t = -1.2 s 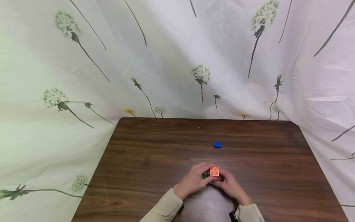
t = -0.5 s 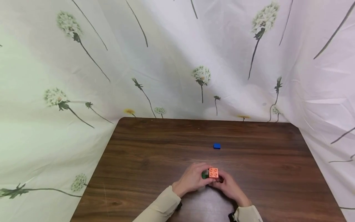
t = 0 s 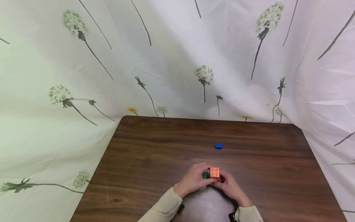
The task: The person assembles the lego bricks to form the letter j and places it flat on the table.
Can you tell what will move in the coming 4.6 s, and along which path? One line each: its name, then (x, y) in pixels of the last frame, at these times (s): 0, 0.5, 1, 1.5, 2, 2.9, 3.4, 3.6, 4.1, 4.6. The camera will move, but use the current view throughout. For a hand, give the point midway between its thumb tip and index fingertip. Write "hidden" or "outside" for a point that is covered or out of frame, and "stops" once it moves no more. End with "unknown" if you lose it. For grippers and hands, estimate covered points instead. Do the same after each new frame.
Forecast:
multicolored J-shaped lego assembly: (212, 175) (213, 175) (214, 174) (218, 170) stops
left hand: (209, 175) (199, 173) (199, 173) (202, 169) (200, 168) (201, 174) (201, 174) stops
right hand: (203, 177) (204, 177) (207, 175) (212, 170) (213, 167) stops

